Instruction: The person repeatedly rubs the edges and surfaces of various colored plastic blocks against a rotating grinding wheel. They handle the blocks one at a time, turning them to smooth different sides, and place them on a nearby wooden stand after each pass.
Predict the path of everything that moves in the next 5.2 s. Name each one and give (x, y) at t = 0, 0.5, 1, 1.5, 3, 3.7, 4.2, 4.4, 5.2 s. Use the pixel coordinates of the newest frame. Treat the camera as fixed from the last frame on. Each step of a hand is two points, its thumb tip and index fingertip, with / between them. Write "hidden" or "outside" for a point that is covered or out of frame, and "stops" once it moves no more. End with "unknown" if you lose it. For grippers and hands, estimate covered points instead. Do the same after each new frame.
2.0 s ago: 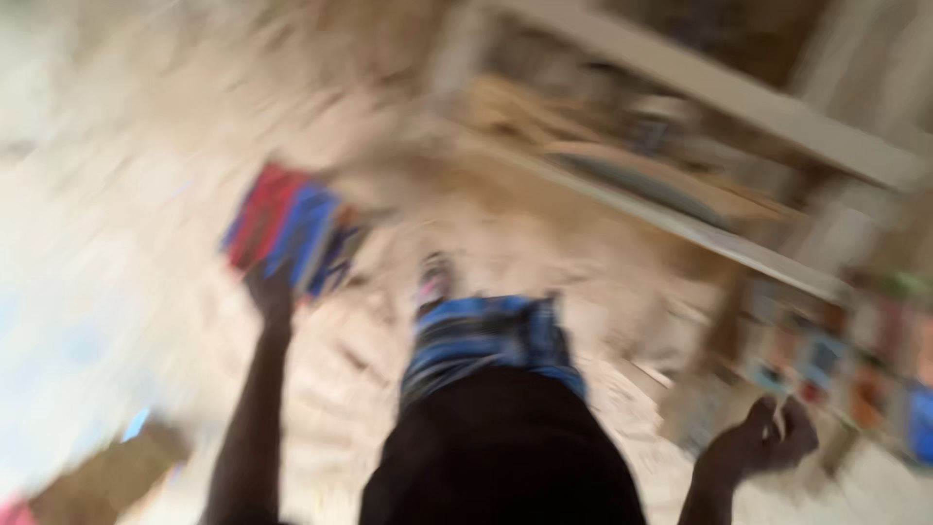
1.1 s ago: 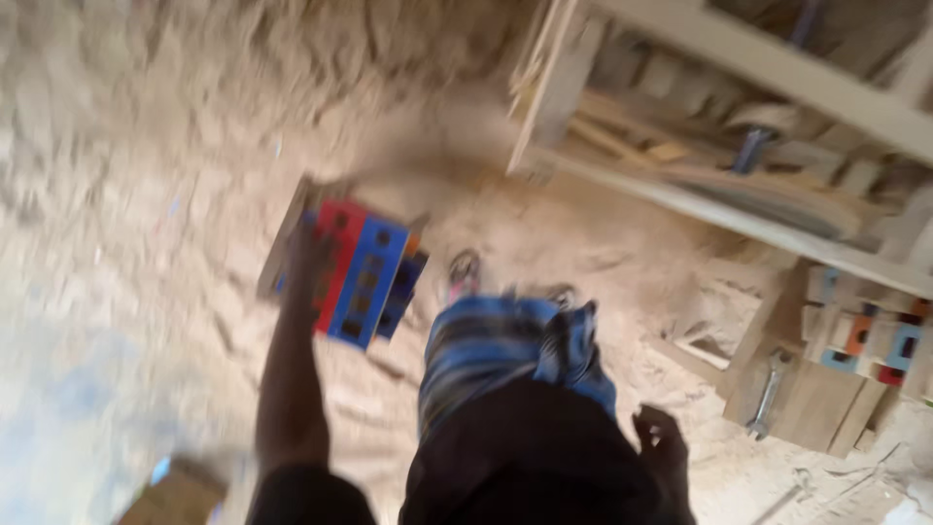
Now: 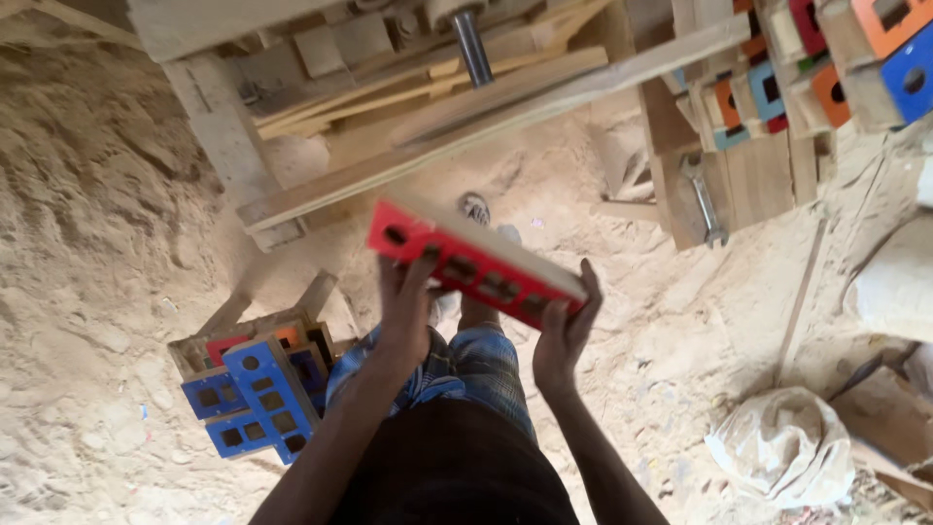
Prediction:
red block with cut-out holes: (475, 268) (500, 215) (500, 211) (533, 172) (460, 232) (487, 275) (484, 214) (483, 212) (531, 178)
left hand: (428, 254)/(412, 235) (441, 162)/(434, 160) (447, 160)/(431, 173) (443, 162)/(454, 152) (453, 245)/(441, 250) (479, 254)/(475, 202) (419, 176)/(423, 167) (420, 162)/(421, 157) (449, 173)/(456, 162)
right hand: (559, 298)/(581, 267) (572, 265)/(564, 255) (580, 251)/(567, 241) (623, 158)/(623, 155) (483, 150)/(501, 149) (520, 239)/(518, 178) (552, 266)/(561, 245) (566, 250)/(552, 235) (626, 166)/(625, 162)

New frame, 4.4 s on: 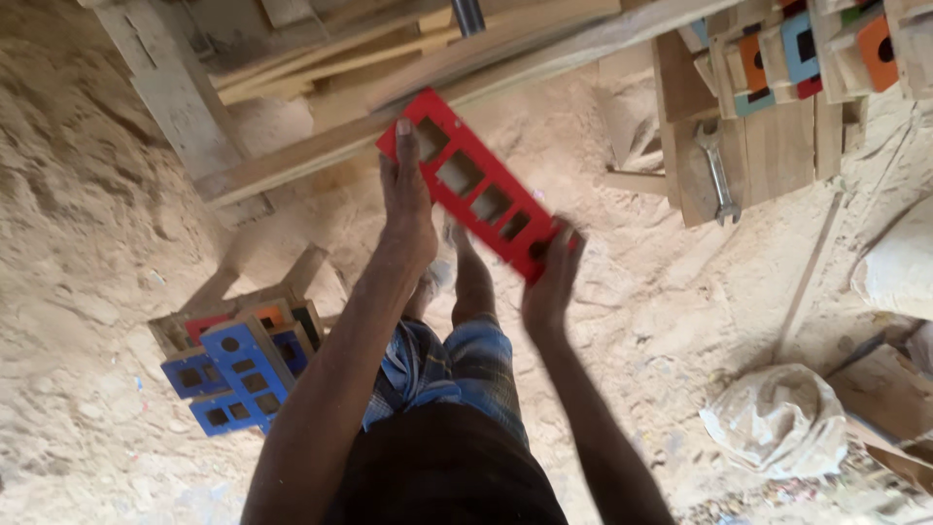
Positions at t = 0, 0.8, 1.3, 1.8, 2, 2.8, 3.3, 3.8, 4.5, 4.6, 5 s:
red block with cut-out holes: (478, 187) (535, 147) (468, 224) (401, 191) (410, 201) (564, 293) outside outside hidden hidden hidden
blue block with cut-out holes: (249, 375) (249, 375) (249, 375) (249, 375) (249, 375) (249, 375) (249, 375) (249, 375) (287, 370) (281, 366) (421, 258)
left hand: (405, 128)/(408, 120) (439, 140)/(449, 126) (447, 169)/(449, 165) (380, 177)/(367, 200) (376, 193)/(375, 221) (551, 253)/(526, 189) (657, 274)/(638, 195) (349, 377)/(328, 371) (282, 376)/(205, 372) (265, 368)/(175, 360) (344, 273)/(287, 227)
right hand: (572, 231)/(557, 213) (645, 133)/(644, 128) (491, 149)/(501, 101) (481, 149)/(495, 136) (479, 147)/(497, 134) (560, 253)/(605, 205) (883, 159)/outside outside (541, 332)/(533, 311) (505, 351)/(499, 327) (474, 380)/(525, 332)

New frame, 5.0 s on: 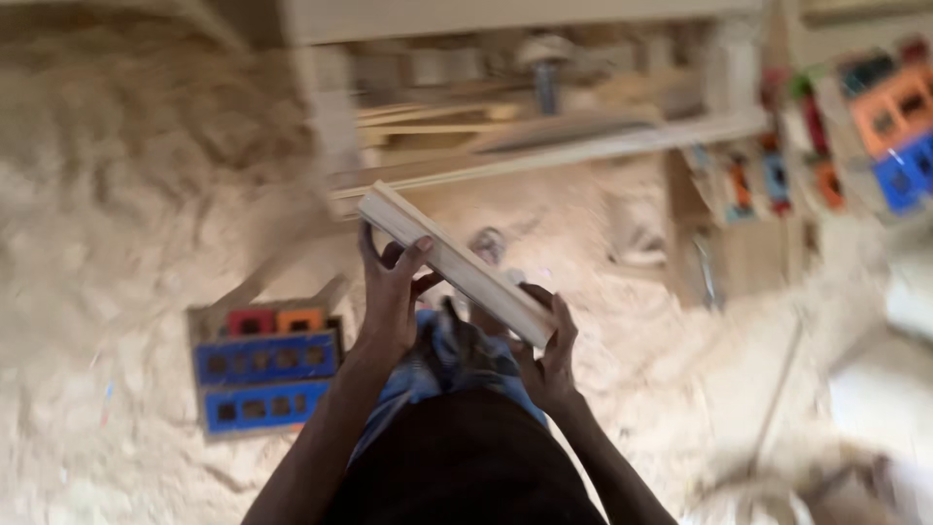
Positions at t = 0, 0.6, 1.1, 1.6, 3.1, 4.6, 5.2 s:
blue block with cut-out holes: (458, 265) (516, 220) (543, 199) (552, 193) (474, 229) (516, 216) (505, 217)
left hand: (422, 245)/(366, 220) (492, 152)/(486, 155) (499, 152)/(487, 167) (494, 154)/(496, 164) (467, 214)/(448, 241) (486, 156)/(478, 161) (491, 145)/(482, 157)
right hand: (513, 339)/(558, 295) (591, 262)/(583, 253) (611, 219)/(602, 210) (635, 193)/(628, 194) (528, 149)/(537, 155) (591, 255)/(583, 245) (578, 259)/(565, 254)

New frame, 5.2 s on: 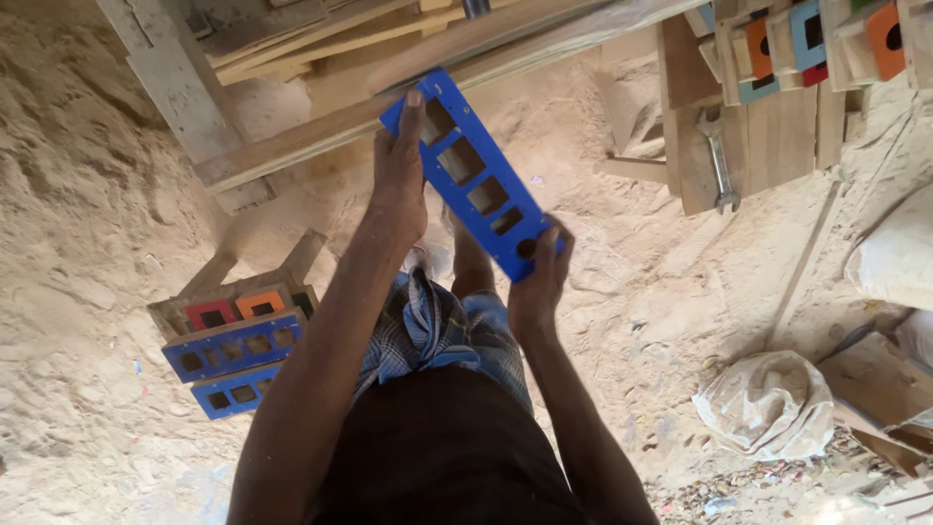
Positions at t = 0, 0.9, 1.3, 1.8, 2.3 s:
blue block with cut-out holes: (472, 175) (452, 212) (386, 186) (463, 186) (619, 268)
left hand: (415, 105)/(420, 108) (433, 176)/(425, 174) (366, 170)/(356, 198) (447, 194)/(451, 198) (637, 228)/(594, 147)
right hand: (559, 235)/(545, 224) (474, 136)/(490, 88) (465, 136)/(467, 129) (473, 101)/(477, 108) (663, 195)/(665, 176)

